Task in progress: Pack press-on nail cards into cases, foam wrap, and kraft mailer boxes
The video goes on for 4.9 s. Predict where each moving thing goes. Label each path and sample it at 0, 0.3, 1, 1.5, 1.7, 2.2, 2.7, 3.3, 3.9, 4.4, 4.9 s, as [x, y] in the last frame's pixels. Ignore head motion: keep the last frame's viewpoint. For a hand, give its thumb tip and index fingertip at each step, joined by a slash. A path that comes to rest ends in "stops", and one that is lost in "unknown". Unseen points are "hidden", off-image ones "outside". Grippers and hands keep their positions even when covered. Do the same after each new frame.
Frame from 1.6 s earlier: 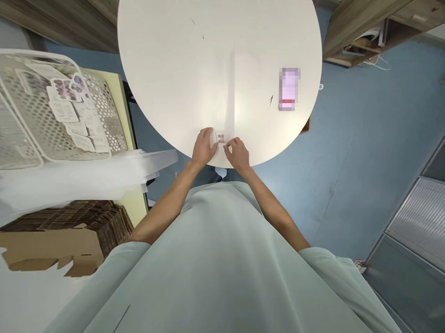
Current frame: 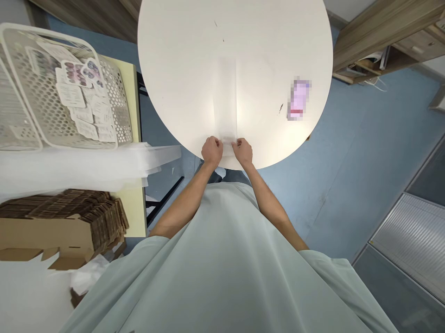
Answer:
white foam wrap sheet: [227, 105] [227, 105] [229, 108] [226, 108] [226, 103] [227, 100] [231, 101] [245, 129] [250, 136] [253, 145] [256, 146]
left hand: [218, 141]/[220, 143] [219, 142]/[219, 136] [225, 154]/[235, 142] [227, 145]/[228, 137] [223, 133]/[221, 137] [221, 127]/[217, 125] [225, 132]/[230, 124] [230, 146]/[233, 139] [237, 144]/[236, 140] [239, 152]/[244, 152] [247, 150]/[247, 146]
right hand: [233, 142]/[234, 142] [232, 142]/[234, 143] [240, 143]/[238, 140] [236, 142]/[232, 135] [233, 133]/[233, 135] [232, 130]/[236, 129] [233, 140]/[228, 127] [237, 151]/[237, 145] [246, 149]/[248, 150] [239, 161]/[243, 153] [252, 156]/[251, 153]

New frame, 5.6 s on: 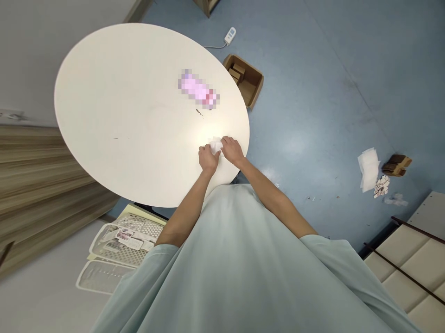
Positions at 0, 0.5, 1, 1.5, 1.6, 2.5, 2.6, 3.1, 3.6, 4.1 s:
white foam wrap sheet: [216, 145] [228, 155] [226, 150] [212, 166] [210, 170] [192, 190] stops
kraft cardboard mailer box: [195, 307] [195, 307] [195, 307] [195, 307] [195, 307] [195, 307] [195, 307] [195, 307] [195, 307] [203, 313]
left hand: [219, 151]/[212, 146] [225, 159]/[221, 157] [224, 157]/[221, 157] [217, 171]/[220, 174] [214, 174]/[217, 177] [201, 196]/[204, 195] [201, 198]/[203, 196] [197, 207]/[198, 203] [204, 257]/[204, 251] [221, 278]/[218, 278]
right hand: [223, 147]/[219, 142] [231, 159]/[234, 158] [233, 153]/[234, 152] [214, 158]/[211, 161] [208, 162]/[207, 165] [190, 181]/[187, 181] [191, 181]/[188, 182] [193, 178]/[192, 179] [181, 205]/[182, 205] [191, 272]/[195, 265]

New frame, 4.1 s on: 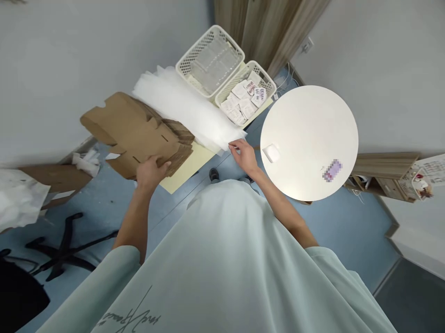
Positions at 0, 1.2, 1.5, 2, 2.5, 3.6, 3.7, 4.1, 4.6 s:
kraft cardboard mailer box: [131, 135] [90, 125] [147, 90] [310, 139] [308, 163] [300, 163] stops
left hand: [169, 163]/[164, 158] [104, 144]/[114, 136] [141, 139]/[161, 122] [283, 161]/[297, 163] [289, 175]/[294, 177] [279, 167]/[279, 170] [279, 167]/[280, 169] [281, 164]/[284, 160] [283, 162]/[287, 158]
right hand: [229, 144]/[226, 146] [178, 163]/[174, 162] [212, 126]/[219, 125] [322, 167]/[316, 173] [312, 180]/[311, 187] [291, 174]/[303, 165] [287, 178]/[302, 167] stops

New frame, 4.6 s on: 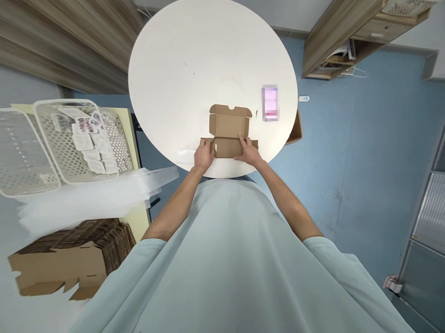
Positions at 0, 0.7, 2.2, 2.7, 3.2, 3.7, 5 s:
white foam wrap sheet: [186, 156] [186, 156] [186, 156] [186, 156] [186, 156] [194, 155] [231, 152]
left hand: [211, 151]/[214, 141] [215, 150]/[211, 150] [215, 151]/[214, 149] [216, 152]/[215, 149] [216, 151]/[215, 149] [194, 157]/[195, 148] [229, 147]/[222, 149]
right hand: [233, 159]/[237, 133] [233, 159]/[236, 133] [253, 150]/[253, 152] [241, 147]/[243, 149] [246, 150]/[243, 151] [248, 147]/[250, 151] [234, 151]/[234, 147]

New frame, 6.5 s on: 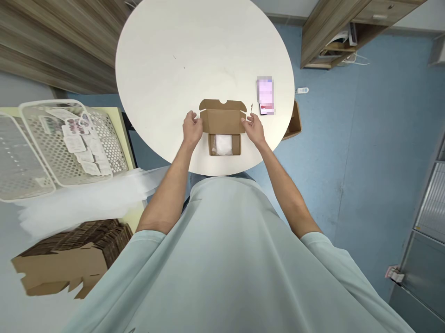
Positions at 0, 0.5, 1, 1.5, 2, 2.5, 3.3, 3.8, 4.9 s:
kraft cardboard mailer box: [224, 130] [226, 124] [228, 130] [229, 133] [229, 137] [230, 140] [231, 139] stops
left hand: [205, 114]/[196, 108] [215, 112]/[204, 99] [218, 133]/[210, 118] [214, 144]/[213, 134] [214, 152]/[217, 144] [216, 152]/[214, 143] [216, 150]/[215, 142] [217, 150]/[217, 143] [216, 149]/[216, 140]
right hand: [240, 113]/[246, 110] [233, 112]/[241, 99] [239, 130]/[240, 117] [243, 144]/[244, 134] [244, 151]/[242, 146] [245, 152]/[243, 148] [246, 151]/[245, 146] [246, 148]/[245, 142] [242, 146]/[242, 142]

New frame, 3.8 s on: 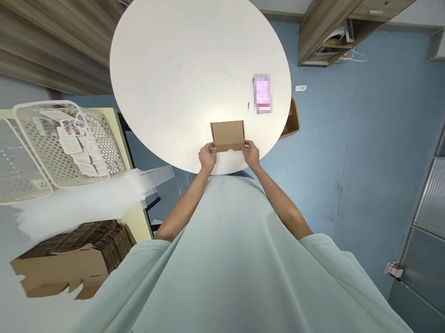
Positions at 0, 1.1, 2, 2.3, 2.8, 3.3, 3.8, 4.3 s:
kraft cardboard mailer box: [228, 136] [227, 135] [248, 148] [254, 150] [254, 149] [254, 149] [255, 147] [249, 149]
left hand: [215, 149]/[215, 142] [213, 148]/[213, 139] [236, 144]/[235, 138] [241, 146]/[241, 139] [245, 145]/[242, 138] [245, 145]/[242, 138] [240, 147]/[242, 137] [237, 149]/[235, 146]
right hand: [244, 147]/[242, 141] [240, 145]/[240, 141] [262, 152]/[262, 148] [266, 155]/[266, 151] [267, 155]/[266, 151] [267, 155]/[265, 151] [262, 157]/[264, 154] [255, 159]/[257, 161]

